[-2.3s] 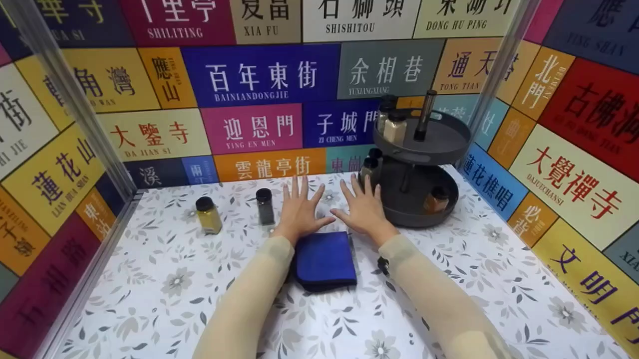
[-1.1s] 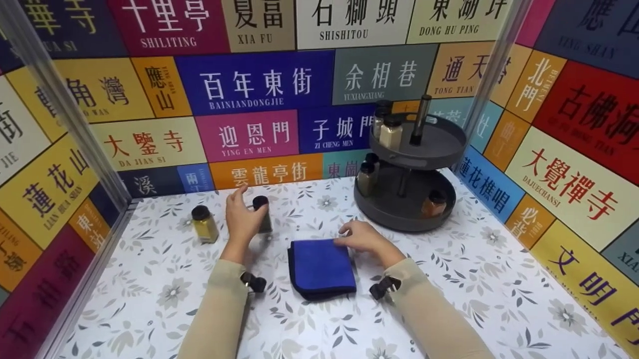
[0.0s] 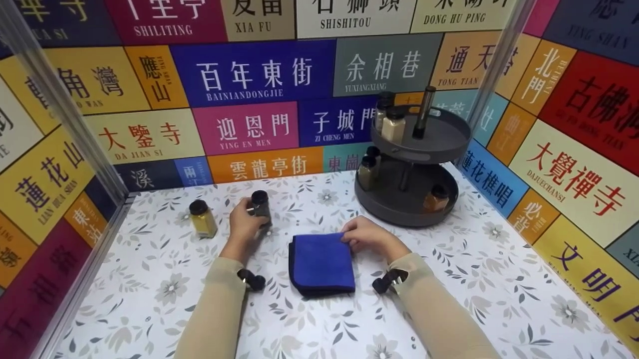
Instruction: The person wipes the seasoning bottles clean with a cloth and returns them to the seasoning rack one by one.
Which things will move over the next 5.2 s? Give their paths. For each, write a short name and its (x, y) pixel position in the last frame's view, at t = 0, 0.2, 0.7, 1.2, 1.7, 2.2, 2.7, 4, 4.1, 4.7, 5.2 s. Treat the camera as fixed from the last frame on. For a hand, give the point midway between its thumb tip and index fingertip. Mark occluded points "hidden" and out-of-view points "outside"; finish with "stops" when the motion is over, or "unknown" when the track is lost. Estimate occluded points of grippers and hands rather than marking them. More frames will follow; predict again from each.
black-capped bottle of dark green seasoning: (262, 208) (262, 209) (273, 202) (306, 211) (318, 215) (314, 215) (319, 217) stops
blue cloth with black edging: (321, 263) (321, 262) (320, 250) (342, 214) (335, 228) (341, 237) (339, 236) (340, 240) (341, 240) stops
left hand: (269, 206) (270, 206) (282, 199) (311, 208) (323, 211) (323, 216) (327, 216) (330, 211) stops
right hand: (348, 236) (348, 234) (341, 218) (350, 195) (346, 200) (345, 206) (348, 201) (352, 202) stops

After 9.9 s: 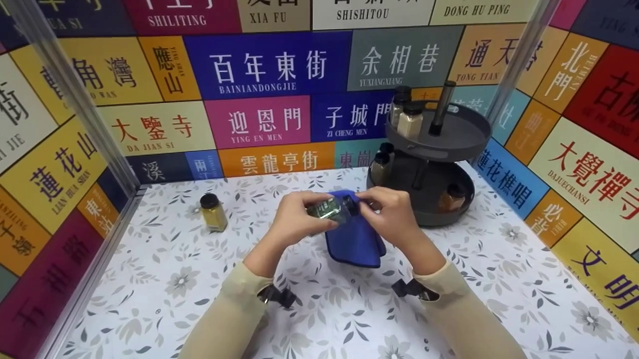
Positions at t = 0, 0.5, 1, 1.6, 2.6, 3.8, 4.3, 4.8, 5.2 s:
blue cloth with black edging: (354, 237) (357, 239) (360, 237) (363, 241) (355, 220) (357, 227) (339, 242) (344, 242) (358, 224)
left hand: (341, 205) (336, 203) (343, 209) (339, 203) (344, 204) (346, 202) (337, 191) (340, 192) (349, 200)
right hand: (363, 195) (362, 201) (364, 193) (366, 202) (362, 191) (363, 193) (351, 206) (354, 202) (366, 192)

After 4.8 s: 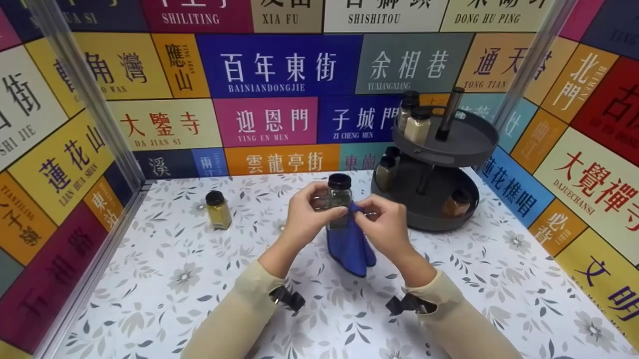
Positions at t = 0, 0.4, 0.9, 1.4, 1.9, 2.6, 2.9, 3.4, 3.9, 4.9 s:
black-capped bottle of dark green seasoning: (338, 201) (347, 209) (334, 200) (341, 204) (349, 213) (333, 199) (344, 205) (349, 212) (336, 201) (342, 206)
blue cloth with black edging: (349, 243) (364, 225) (343, 247) (352, 245) (366, 219) (343, 248) (361, 249) (366, 218) (343, 246) (357, 229)
left hand: (347, 193) (355, 202) (342, 192) (348, 195) (357, 206) (342, 191) (352, 198) (357, 206) (343, 193) (350, 198)
right hand: (361, 204) (373, 194) (356, 211) (361, 205) (376, 191) (357, 214) (367, 206) (377, 192) (359, 212) (368, 199)

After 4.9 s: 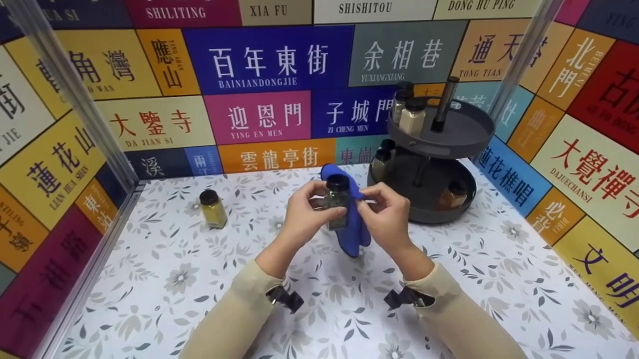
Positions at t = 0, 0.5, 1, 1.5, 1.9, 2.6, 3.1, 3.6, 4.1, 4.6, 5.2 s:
black-capped bottle of dark green seasoning: (336, 201) (325, 193) (343, 206) (334, 199) (328, 194) (340, 207) (325, 194) (339, 205) (336, 202) (334, 196) (344, 208)
blue cloth with black edging: (352, 224) (330, 246) (360, 222) (345, 234) (336, 243) (358, 215) (334, 246) (353, 235) (351, 229) (345, 247) (361, 214)
left hand: (345, 193) (333, 184) (352, 200) (342, 191) (335, 185) (349, 199) (333, 186) (346, 198) (343, 194) (340, 188) (352, 201)
right hand: (363, 194) (350, 212) (369, 190) (359, 199) (353, 209) (369, 188) (352, 212) (365, 195) (362, 197) (357, 206) (370, 186)

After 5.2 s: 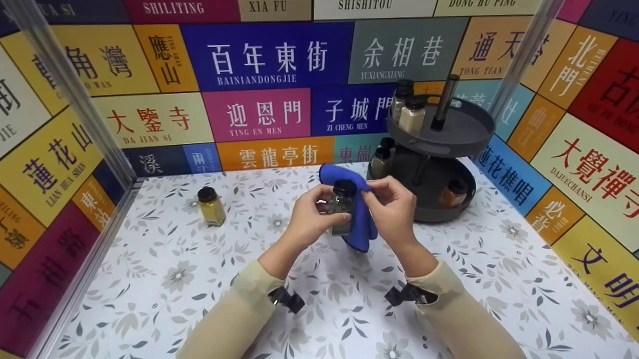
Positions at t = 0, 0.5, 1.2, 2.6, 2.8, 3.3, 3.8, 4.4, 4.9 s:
black-capped bottle of dark green seasoning: (342, 206) (329, 195) (314, 211) (328, 209) (337, 209) (323, 193) (340, 205) (327, 192) (339, 204)
blue cloth with black edging: (359, 212) (338, 240) (375, 209) (350, 212) (354, 211) (337, 242) (357, 212) (341, 240) (356, 219)
left hand: (350, 199) (336, 185) (320, 206) (334, 207) (340, 208) (329, 184) (348, 196) (333, 182) (347, 195)
right hand: (369, 185) (355, 205) (388, 179) (365, 186) (361, 189) (349, 208) (365, 187) (352, 206) (363, 189)

